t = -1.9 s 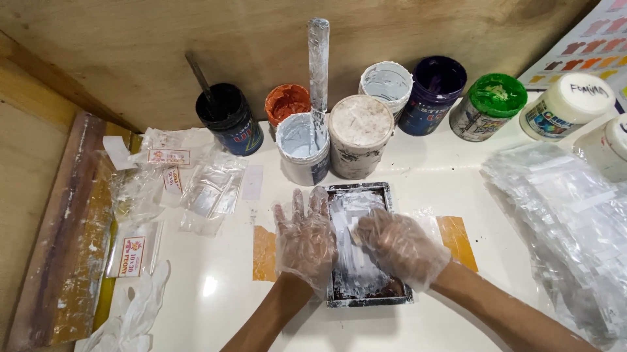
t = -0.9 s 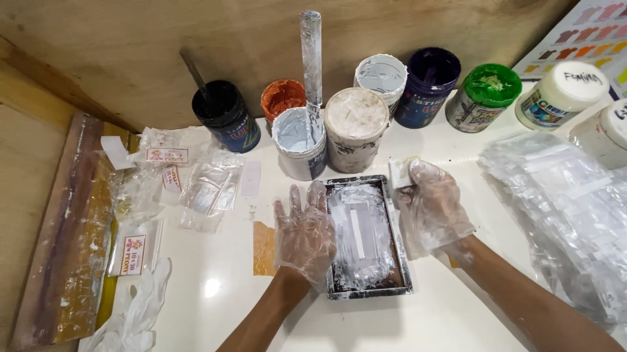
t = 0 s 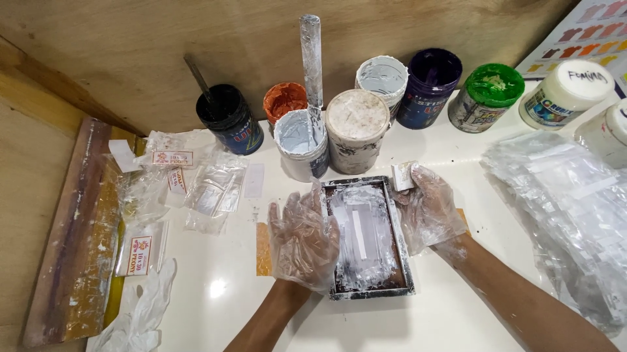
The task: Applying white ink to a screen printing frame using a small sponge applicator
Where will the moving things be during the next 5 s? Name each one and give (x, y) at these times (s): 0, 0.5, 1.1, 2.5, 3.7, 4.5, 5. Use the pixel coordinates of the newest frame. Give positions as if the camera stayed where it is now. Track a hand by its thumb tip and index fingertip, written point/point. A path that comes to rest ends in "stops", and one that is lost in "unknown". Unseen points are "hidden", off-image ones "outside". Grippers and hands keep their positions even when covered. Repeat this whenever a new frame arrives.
small black screen printing frame: (367, 237) (366, 236) (365, 238) (236, 221) (400, 237) stops
small sponge ink applicator: (404, 176) (403, 177) (403, 177) (399, 197) (428, 170) (418, 177) (372, 197)
left hand: (335, 227)/(321, 199) (328, 209)/(305, 209) (328, 219)/(309, 226) (220, 213)/(212, 211) (371, 233)/(355, 241) (373, 244)/(349, 195) (380, 258)/(354, 195)
right hand: (407, 170)/(405, 175) (401, 172)/(394, 179) (411, 168)/(406, 176) (403, 184)/(396, 186) (436, 161)/(429, 167) (420, 166)/(412, 174) (379, 208)/(377, 211)

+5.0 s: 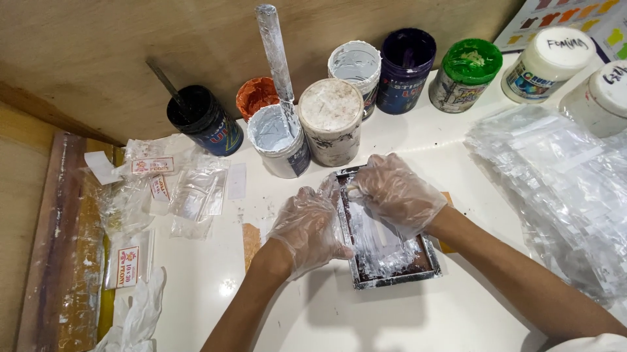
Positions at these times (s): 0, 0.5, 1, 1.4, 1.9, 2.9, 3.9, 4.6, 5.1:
small sponge ink applicator: (357, 186) (369, 182) (374, 192) (378, 190) (375, 194) (373, 197) (386, 237) (385, 188) (377, 210)
left hand: (365, 248)/(337, 185) (361, 255)/(338, 183) (367, 253)/(339, 180) (369, 259)/(339, 181) stops
right hand: (365, 196)/(363, 200) (377, 174)/(380, 187) (387, 198)/(378, 202) (386, 195)/(371, 197) (385, 190)/(370, 194) (386, 194)/(369, 196) (395, 223)/(400, 224) (395, 195)/(389, 197) (389, 220)/(390, 223)

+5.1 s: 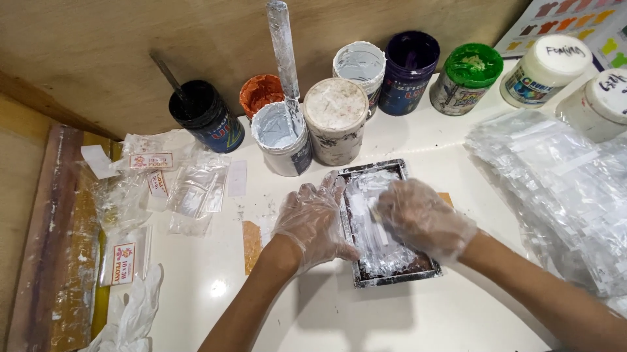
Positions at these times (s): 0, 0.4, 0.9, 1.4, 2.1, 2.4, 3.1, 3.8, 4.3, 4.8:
small black screen printing frame: (385, 222) (382, 222) (388, 226) (387, 225) (393, 219) (409, 210) (445, 192) (371, 320) (361, 318) (361, 318)
small sponge ink applicator: (378, 210) (392, 261) (381, 166) (380, 168) (388, 164) (402, 151) (441, 128) (307, 299) (299, 311) (299, 311)
clear plastic strip with white printed bars: (268, 229) (268, 229) (268, 229) (268, 229) (312, 237) (321, 232) (325, 228) (338, 224) (324, 231) (320, 236)
left hand: (372, 258)/(341, 181) (362, 258)/(341, 180) (367, 265)/(337, 183) (372, 254)/(336, 188) (278, 244)/(269, 180) (278, 252)/(271, 184) (272, 239)/(271, 179) (275, 241)/(274, 190) (274, 238)/(271, 207) (277, 222)/(258, 232)
right hand: (390, 220)/(391, 224) (416, 256)/(400, 229) (385, 166)/(373, 164) (403, 167)/(409, 171) (401, 175)/(421, 193) (408, 170)/(436, 180) (468, 153)/(475, 153) (336, 275)/(322, 270) (323, 222)/(311, 221) (302, 215)/(306, 214)

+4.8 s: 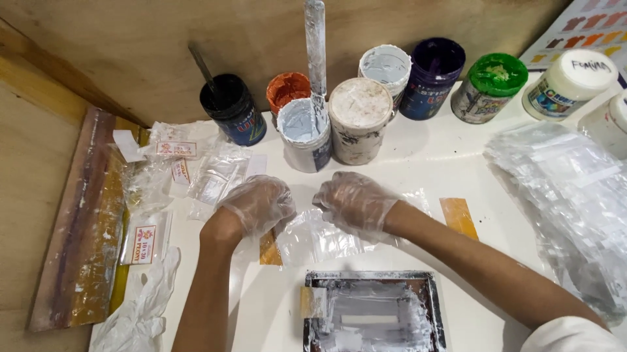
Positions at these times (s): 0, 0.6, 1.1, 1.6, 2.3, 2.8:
clear plastic strip with white printed bars: (338, 230) (341, 200) (340, 183) (392, 129) (390, 137) (393, 136)
left hand: (297, 213)/(278, 222) (295, 179)/(276, 154) (297, 180)/(301, 160) (386, 215)/(378, 182) (307, 230)/(323, 194) (350, 224)/(340, 226)
right hand: (320, 209)/(324, 208) (348, 187)/(327, 179) (362, 166)/(352, 133) (411, 106)/(407, 88) (445, 68)/(375, 87) (415, 98)/(412, 91)

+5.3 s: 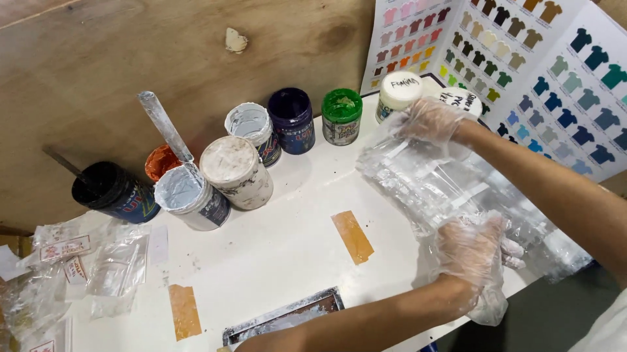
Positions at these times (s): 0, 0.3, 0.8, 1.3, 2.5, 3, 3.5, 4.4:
clear plastic strip with white printed bars: (441, 181) (445, 186) (438, 206) (438, 206) hidden hidden hidden hidden
folded clear plastic bag: hidden hidden hidden hidden (115, 276) (147, 254) (112, 254) (86, 253)
left hand: (500, 215)/(489, 229) (503, 219)/(468, 220) (546, 271)/(550, 302) (409, 189)/(378, 173) (13, 268)/outside outside outside/(30, 270) (28, 234)/(31, 249)
right hand: (395, 136)/(397, 123) (399, 142)/(408, 115) (394, 130)/(400, 107) (364, 73)/(368, 70) (115, 214)/(95, 239) (160, 247)/(151, 243) (113, 250)/(124, 245) (76, 228)/(60, 188)

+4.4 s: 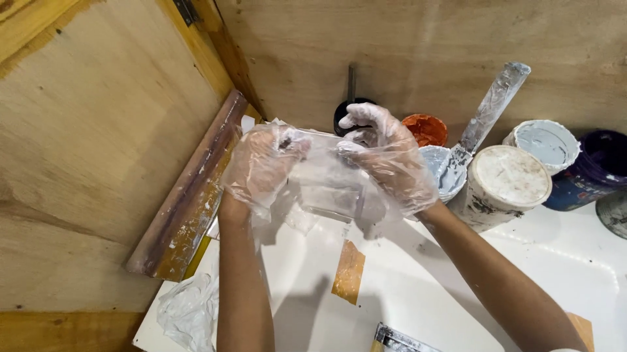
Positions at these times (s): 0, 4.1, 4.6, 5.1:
folded clear plastic bag: (328, 176) hidden hidden (555, 230)
left hand: (306, 134)/(291, 144) (267, 133)/(244, 132) (257, 130)/(235, 134) (276, 130)/(262, 123)

